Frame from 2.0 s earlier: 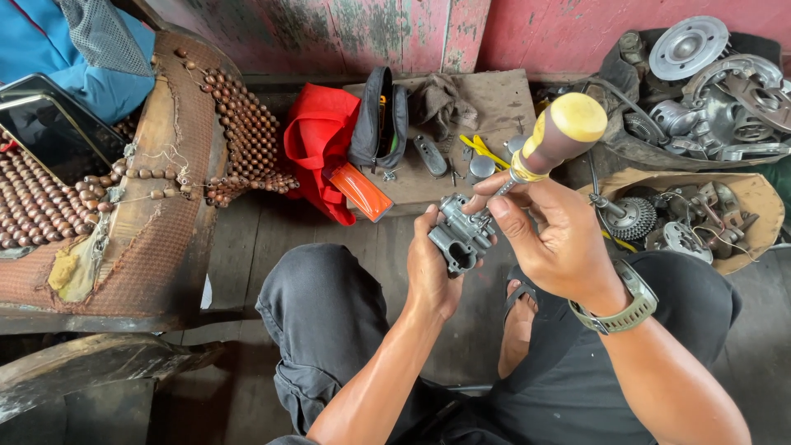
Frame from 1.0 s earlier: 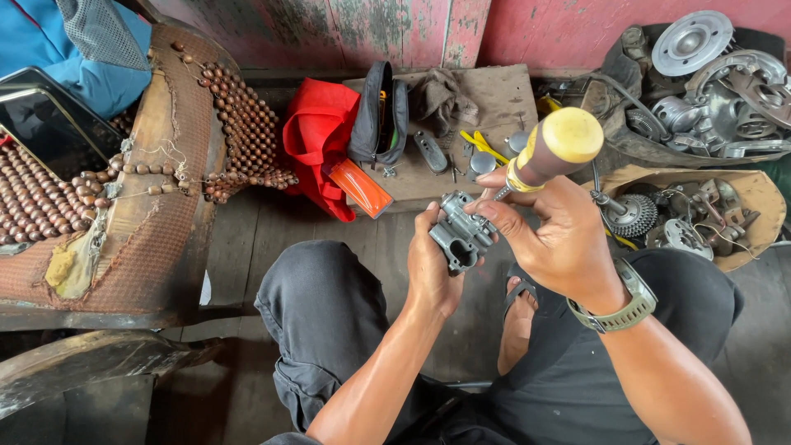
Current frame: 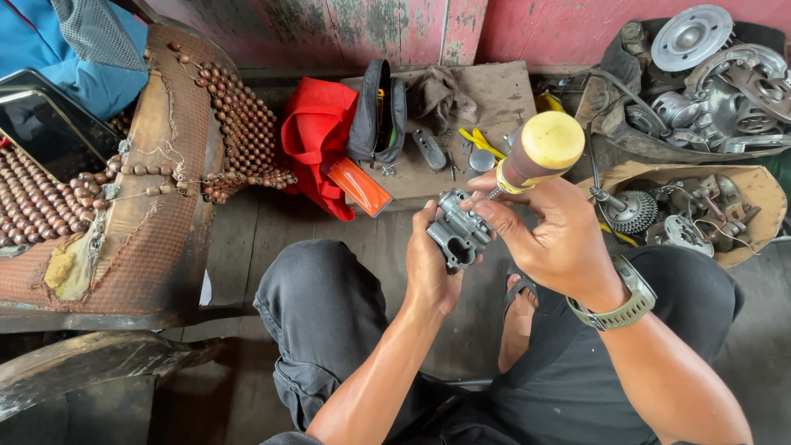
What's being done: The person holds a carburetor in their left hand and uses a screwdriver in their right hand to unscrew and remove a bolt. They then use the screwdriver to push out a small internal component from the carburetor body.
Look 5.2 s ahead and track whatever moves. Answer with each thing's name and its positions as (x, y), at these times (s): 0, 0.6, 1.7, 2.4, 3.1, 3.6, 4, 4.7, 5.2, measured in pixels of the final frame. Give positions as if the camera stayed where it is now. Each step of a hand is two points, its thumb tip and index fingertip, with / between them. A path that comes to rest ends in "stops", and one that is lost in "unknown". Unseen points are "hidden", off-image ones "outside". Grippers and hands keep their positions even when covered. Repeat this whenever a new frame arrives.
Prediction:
yellow and brown screwdriver: (517, 176) (527, 166) (524, 168) (534, 164) (530, 178) (535, 163) (519, 181) (541, 162) (516, 142)
right hand: (481, 204)/(477, 189) (492, 197)/(482, 189) (495, 198)/(479, 192) (495, 194)/(496, 180) (489, 197)/(479, 204) (496, 197)/(478, 209) (491, 201)/(469, 208) (496, 197)/(480, 208) (528, 184)/(515, 208)

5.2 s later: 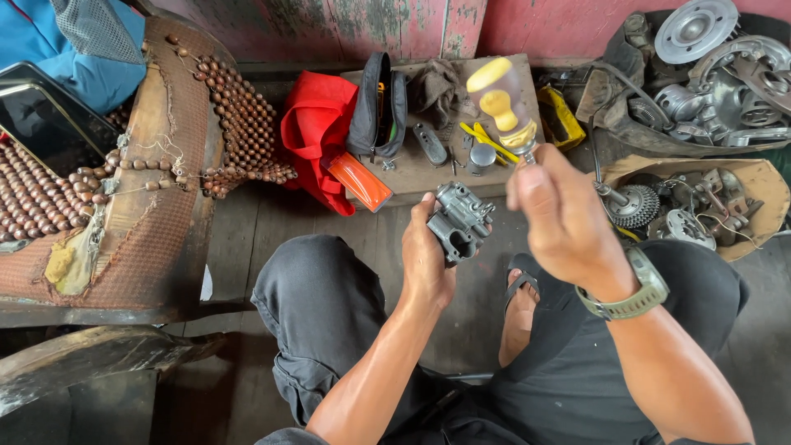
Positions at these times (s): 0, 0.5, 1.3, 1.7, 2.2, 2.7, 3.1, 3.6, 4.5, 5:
gray metal carburetor: (459, 222) (451, 220) (422, 231) (390, 238) (350, 252) (329, 260) (335, 258) (361, 252) (381, 254) (418, 254)
yellow and brown screwdriver: (518, 133) (486, 155) (484, 160) (484, 148) (440, 135) (433, 146) (439, 149) (499, 133) (533, 205) (551, 221)
small metal bolt: (487, 209) (484, 205) (451, 223) (441, 213) (418, 185) (413, 177) stops
left hand: (428, 197)/(458, 202) (421, 196)/(438, 215) (387, 209)/(407, 231) (351, 224)/(374, 231) (313, 240)/(337, 234) (291, 245)/(330, 243) (296, 240)/(335, 242) (327, 232)/(361, 235) (345, 230)/(383, 229) (387, 241)/(402, 223)
right hand: (530, 176)/(517, 201) (471, 214)/(512, 210) (458, 208)/(502, 219) (454, 196)/(467, 199) (426, 170)/(442, 169) (419, 171)/(429, 173) (429, 171)/(428, 174) (492, 145)/(469, 157) (501, 206)/(495, 196) (536, 221)/(514, 214)

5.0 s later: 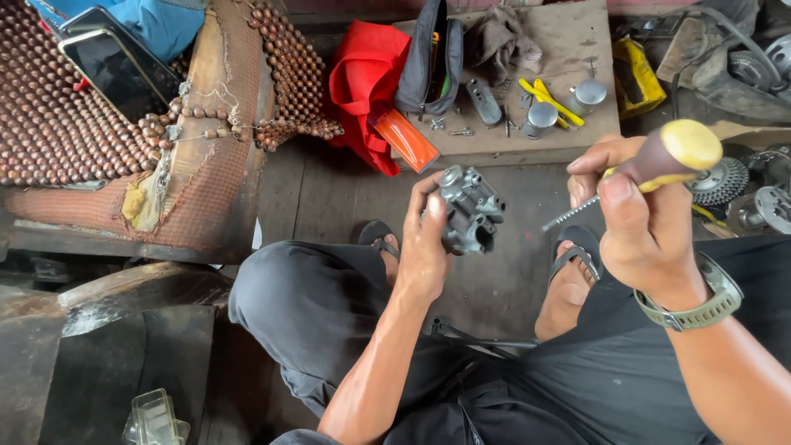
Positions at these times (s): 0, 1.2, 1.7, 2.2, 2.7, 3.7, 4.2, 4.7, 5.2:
gray metal carburetor: (468, 211) (495, 202) (500, 207) (499, 207) (501, 204) (502, 204) (508, 210) stops
yellow and brown screwdriver: (628, 179) (645, 151) (593, 169) (586, 169) (586, 164) (581, 171) (586, 182) (593, 160) (568, 169)
left hand: (438, 195)/(453, 179) (530, 227)/(488, 170) (534, 233)/(500, 173) (534, 232)/(498, 173) (537, 226)/(498, 169) (538, 225)/(497, 169) (541, 233)/(507, 177) (547, 242)/(513, 181) (546, 238)/(510, 179)
right hand: (612, 177)/(583, 172) (628, 146)/(620, 125) (622, 173)/(584, 168) (601, 163)/(580, 160) (608, 151)/(590, 152) (598, 161)/(585, 158) (589, 160)/(590, 173) (589, 154)/(605, 144) (543, 190)/(565, 148)

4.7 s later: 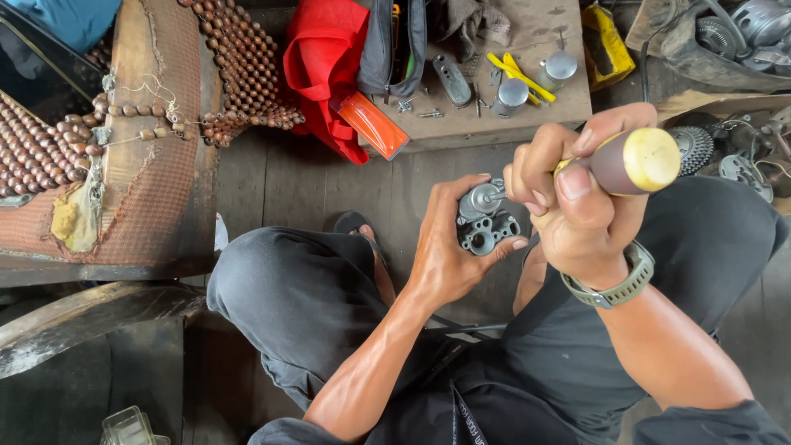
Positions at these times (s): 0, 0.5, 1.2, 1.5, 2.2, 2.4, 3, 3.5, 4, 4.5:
yellow and brown screwdriver: (572, 173) (543, 176) (529, 181) (544, 171) (521, 183) (531, 167) (533, 184) (520, 186) (514, 182) (508, 181)
right hand: (567, 168)/(584, 154) (517, 202)/(540, 151) (521, 203)/(552, 135) (521, 185)/(609, 131) (517, 202)/(547, 133) (515, 188)/(550, 121) (491, 191)/(498, 151) (486, 198)/(522, 156) (486, 191)/(503, 173) (494, 191)/(497, 185)

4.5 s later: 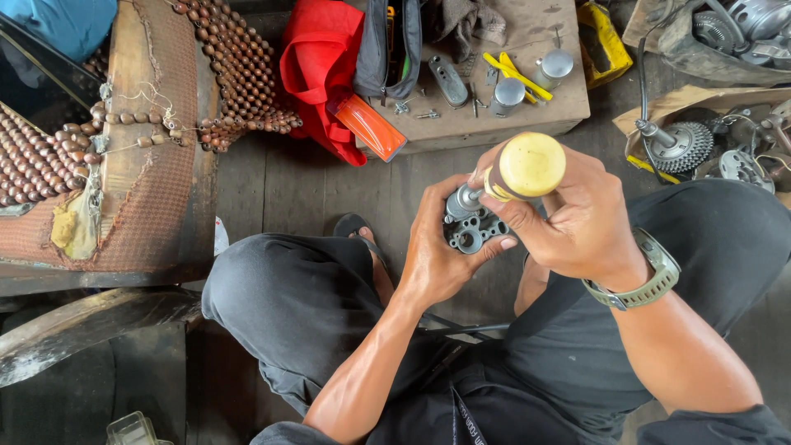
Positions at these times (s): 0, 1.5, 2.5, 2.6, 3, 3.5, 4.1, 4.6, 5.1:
gray metal carburetor: (472, 219) (472, 221) (470, 220) (470, 220) (488, 215) (512, 213) (503, 216) stops
yellow and brown screwdriver: (499, 183) (496, 185) (515, 185) (514, 187) (525, 176) (555, 177) (547, 169) (555, 177) (558, 180)
left hand: (512, 243)/(470, 180) (511, 243)/(469, 180) (512, 242)/(471, 180) (511, 242)/(470, 180) (531, 244)/(488, 174) (556, 238)/(516, 172) (547, 238)/(507, 175) stops
right hand: (485, 193)/(489, 187) (477, 187)/(485, 182) (475, 198)/(503, 178) (476, 199)/(502, 179) (492, 179)/(496, 172) (523, 188)/(539, 172) (525, 192)/(529, 179) (527, 187)/(527, 189) (521, 188)/(533, 177)

